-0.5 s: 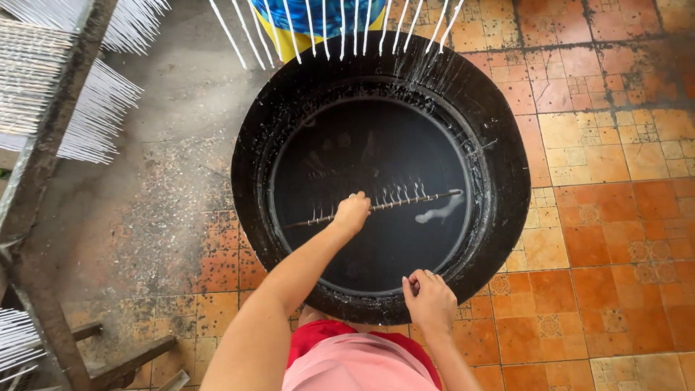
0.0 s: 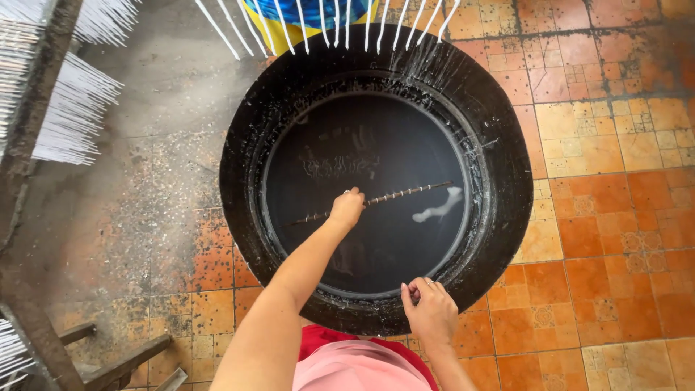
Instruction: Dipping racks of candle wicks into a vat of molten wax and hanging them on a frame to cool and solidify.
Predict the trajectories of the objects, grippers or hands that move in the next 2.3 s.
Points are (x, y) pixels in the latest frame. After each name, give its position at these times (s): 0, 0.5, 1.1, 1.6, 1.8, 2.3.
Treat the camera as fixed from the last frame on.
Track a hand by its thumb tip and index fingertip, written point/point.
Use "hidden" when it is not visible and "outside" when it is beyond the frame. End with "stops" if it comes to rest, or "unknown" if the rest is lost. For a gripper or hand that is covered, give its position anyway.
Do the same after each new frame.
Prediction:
wooden rod with hanging white candle wicks: (371, 202) (381, 186) (407, 212) stops
left hand: (363, 208)/(359, 203) (373, 189)/(366, 182) (400, 207)/(389, 196) (407, 211)/(388, 202) (399, 212)/(388, 202) (391, 218)/(381, 209)
right hand: (405, 286)/(412, 300) (403, 294)/(413, 303) (402, 299)/(410, 306) (403, 299)/(410, 306) (402, 300)/(410, 306) (412, 301)/(410, 306)

